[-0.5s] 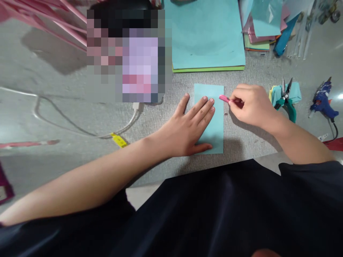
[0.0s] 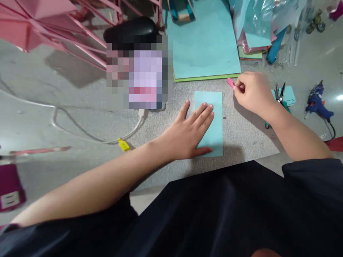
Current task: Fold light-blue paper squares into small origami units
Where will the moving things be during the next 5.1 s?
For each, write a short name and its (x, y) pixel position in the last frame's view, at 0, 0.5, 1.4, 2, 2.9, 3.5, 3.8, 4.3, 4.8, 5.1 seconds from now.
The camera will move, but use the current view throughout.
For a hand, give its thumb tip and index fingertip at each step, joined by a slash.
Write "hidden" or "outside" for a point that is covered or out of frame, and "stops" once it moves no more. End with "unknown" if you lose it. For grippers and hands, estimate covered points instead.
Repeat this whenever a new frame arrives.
light-blue paper sheet: (210, 124) (209, 116) (222, 115) (219, 144) (219, 140) (219, 142) (219, 142) (219, 133) (221, 128) (222, 130)
small flat pink tool: (232, 84) (245, 85) stops
left hand: (210, 148)/(215, 115) (214, 138)/(202, 96) (215, 149)/(220, 132) (212, 164)/(209, 168) (199, 122)/(208, 115) (208, 133)/(218, 123) (208, 134)/(219, 122) (209, 127)/(213, 115) (216, 131)/(215, 113) (217, 130)/(216, 114)
right hand: (234, 88)/(234, 92) (221, 132)/(217, 116) (235, 122)/(230, 130) (240, 140)/(242, 148) (225, 115)/(225, 109) (229, 109)/(230, 114) (229, 111)/(230, 117) (232, 106)/(228, 96) (232, 107)/(231, 110) (233, 109)/(233, 113)

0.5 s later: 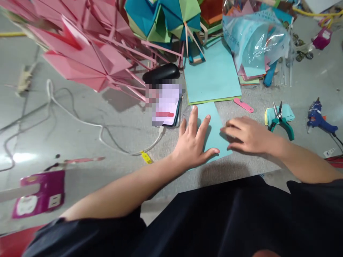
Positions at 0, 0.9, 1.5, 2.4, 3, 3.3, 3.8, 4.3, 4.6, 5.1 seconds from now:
light-blue paper sheet: (214, 131) (226, 130) (223, 157) (224, 153) (224, 155) (224, 155) (223, 146) (226, 142) (226, 144) (222, 136)
left hand: (219, 151)/(208, 115) (220, 162)/(224, 146) (217, 177)/(214, 181) (205, 136)/(213, 130) (213, 146)/(223, 137) (214, 147)/(224, 137) (214, 141)/(218, 130) (221, 144)/(219, 129) (222, 144)/(221, 129) (219, 140)/(219, 129)
right hand: (225, 145)/(221, 131) (237, 136)/(233, 143) (242, 153)/(244, 161) (229, 130)/(228, 125) (232, 125)/(234, 129) (232, 127)/(233, 131) (235, 122)/(231, 114) (235, 122)/(234, 125) (236, 124)/(236, 128) (236, 122)/(234, 124)

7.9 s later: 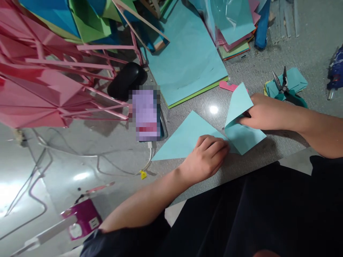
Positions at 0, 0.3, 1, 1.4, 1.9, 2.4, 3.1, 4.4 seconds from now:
light-blue paper sheet: (189, 137) (183, 137) (186, 146) (183, 146) (182, 144) (188, 144) (192, 133) (183, 134)
light-blue paper strip: (241, 121) (239, 121) (225, 114) (218, 111) (228, 114) (259, 56) outside outside
left hand: (224, 153)/(229, 150) (223, 153)/(230, 152) (224, 153)/(231, 149) (223, 154)/(231, 148) (221, 153)/(234, 148) (225, 151)/(234, 148) (226, 150)/(236, 145) (225, 154)/(235, 149)
right hand: (239, 119)/(248, 119) (233, 126)/(238, 123) unknown

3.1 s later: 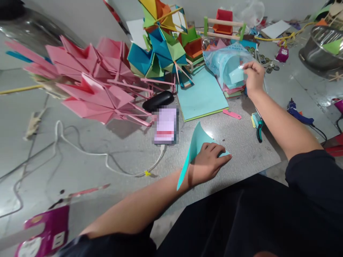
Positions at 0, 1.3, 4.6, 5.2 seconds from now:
light-blue paper sheet: (196, 144) (190, 143) (212, 122) (222, 124)
left hand: (222, 160)/(231, 157) (222, 163)/(230, 159) (192, 134)/(179, 132) (203, 140)/(199, 129)
right hand: (238, 67)/(233, 78) (235, 76)/(238, 73) (237, 118)/(230, 118) (241, 116)/(239, 118)

